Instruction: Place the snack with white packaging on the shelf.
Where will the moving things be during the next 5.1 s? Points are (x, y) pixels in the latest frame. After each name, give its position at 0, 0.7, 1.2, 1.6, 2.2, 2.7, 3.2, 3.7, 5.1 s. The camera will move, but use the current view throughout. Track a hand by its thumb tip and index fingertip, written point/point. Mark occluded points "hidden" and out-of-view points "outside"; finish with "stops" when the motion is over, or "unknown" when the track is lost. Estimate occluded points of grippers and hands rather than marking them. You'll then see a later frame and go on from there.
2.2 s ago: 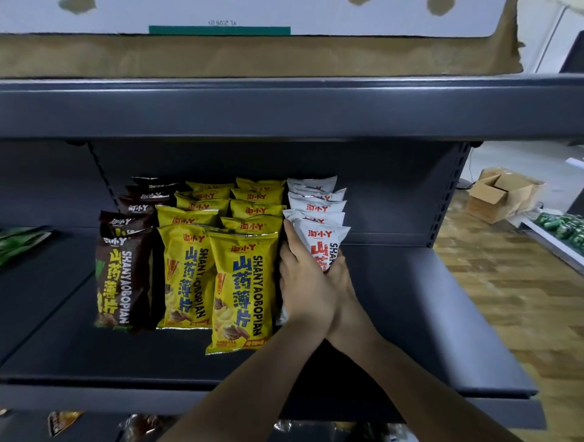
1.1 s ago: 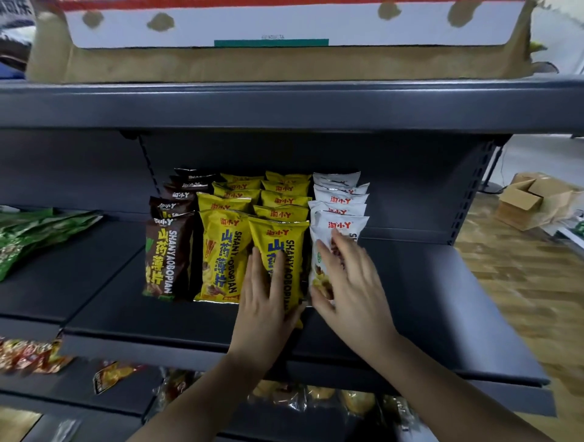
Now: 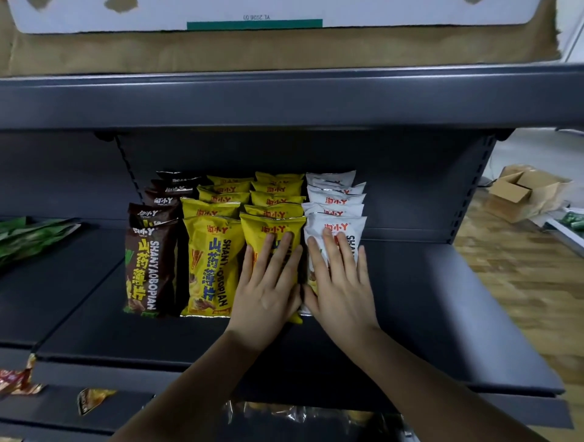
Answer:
left hand: (296, 279)/(296, 244) (335, 356)/(329, 318) outside outside outside outside outside outside outside
right hand: (307, 280)/(318, 237) (366, 352)/(371, 296) outside outside outside outside outside outside outside

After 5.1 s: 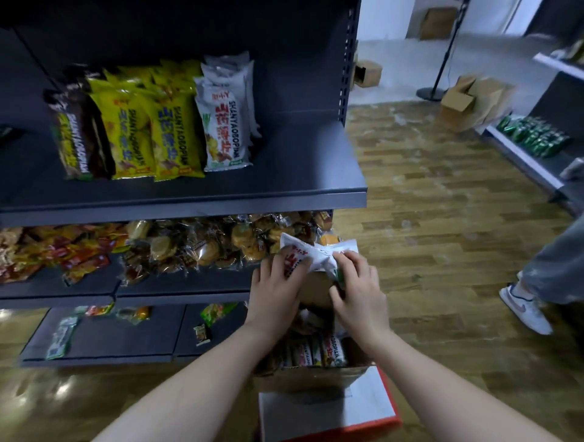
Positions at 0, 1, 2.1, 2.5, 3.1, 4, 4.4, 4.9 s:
white snack bag: (294, 269) (253, 126) (273, 84) (277, 95) (276, 93) (268, 58) stops
white snack bag: (341, 269) (331, 142) (312, 107) (312, 106) (308, 107) (276, 91) (273, 92) (279, 89)
left hand: (295, 296)/(304, 260) (254, 141)/(267, 110) (280, 90)/(279, 69) (297, 114)/(279, 79) (291, 112)/(277, 91) (285, 126)/(267, 91) (276, 113)/(258, 101) (292, 107)/(263, 77)
right hand: (333, 288)/(334, 255) (324, 142)/(328, 111) (312, 110)/(319, 84) (311, 110)/(317, 85) (308, 110)/(313, 85) (268, 93)/(282, 67) (267, 100)/(293, 66) (276, 86)/(281, 82)

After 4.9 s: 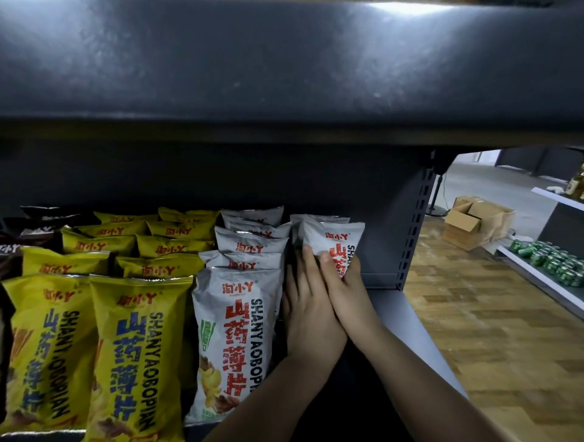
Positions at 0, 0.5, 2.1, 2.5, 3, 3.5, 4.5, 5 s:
white snack bag: (330, 264) (322, 269) (368, 388) (368, 388) hidden hidden hidden hidden
left hand: (344, 284)/(305, 243) (347, 306)/(288, 262) outside outside outside outside unknown
right hand: (323, 254)/(328, 246) (332, 229)/(330, 242) outside outside outside outside unknown

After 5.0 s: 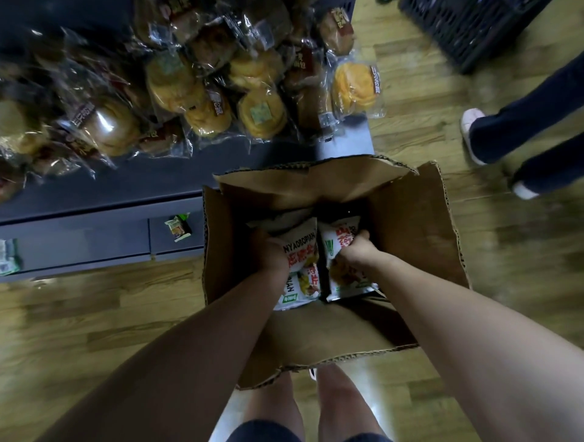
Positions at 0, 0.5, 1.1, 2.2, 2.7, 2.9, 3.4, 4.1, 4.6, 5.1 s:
white snack bag: hidden (311, 253) (309, 240) (300, 255) (297, 250) (296, 251) (296, 255) (306, 272) (246, 361) hidden
white snack bag: (345, 258) (344, 250) (339, 249) (339, 255) (337, 251) (337, 249) (342, 253) (365, 263) (399, 258) (347, 230)
right hand: (337, 259)/(356, 237) (335, 251)/(353, 229) (322, 249)/(338, 240) (338, 248)/(340, 244) (322, 268)/(322, 227) (319, 256)/(322, 223) (335, 246)/(325, 226) (352, 249)/(352, 235) (364, 243)/(366, 189) unknown

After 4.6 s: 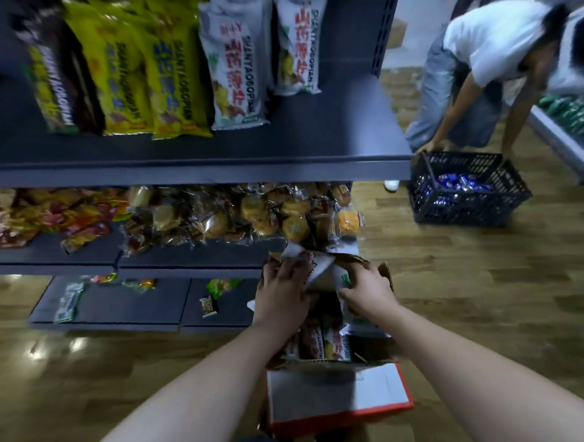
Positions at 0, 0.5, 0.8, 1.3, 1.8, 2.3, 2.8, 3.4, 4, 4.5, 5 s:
white snack bag: (292, 283) (252, 186) (236, 107) (289, 23) (305, 32) (301, 45) (306, 44) (304, 9) stops
white snack bag: (358, 301) (319, 242) (310, 152) (343, 50) (353, 39) (346, 38) (352, 37) (307, 45) (308, 52) (304, 58) (302, 63)
left hand: (300, 288)/(308, 255) (258, 219)/(264, 179) (246, 146)/(245, 87) (296, 56)/(294, 4) (312, 62)/(309, 11) (316, 77)/(302, 38) (326, 70)/(306, 31) (281, 73)/(283, 51) (310, 100)/(280, 88) (321, 96)/(286, 84) (313, 102)/(275, 82)
right hand: (340, 289)/(344, 266) (309, 232)/(302, 193) (308, 132)/(306, 95) (339, 37)/outside (353, 28)/outside (343, 31)/outside (347, 32)/outside (301, 46)/(311, 3) (295, 48)/(329, 8) (289, 65)/(308, 66) (286, 64)/(302, 56)

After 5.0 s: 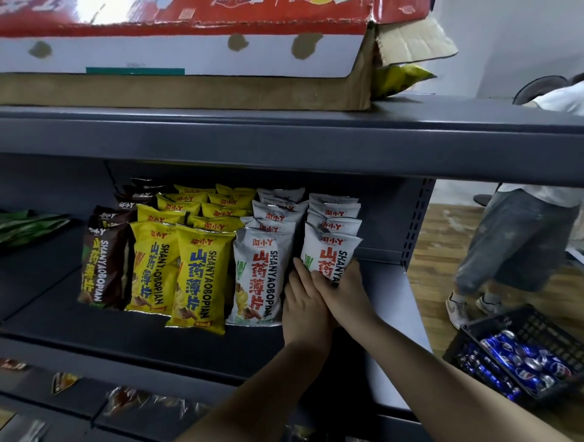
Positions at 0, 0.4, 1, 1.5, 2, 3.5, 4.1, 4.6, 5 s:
white snack bag: (327, 269) (325, 271) (317, 292) stops
left hand: (336, 305)/(299, 275) (332, 320)/(300, 286) outside outside outside outside outside outside outside
right hand: (310, 274)/(328, 256) (308, 278)/(330, 268) outside/(341, 436) outside outside outside outside outside outside

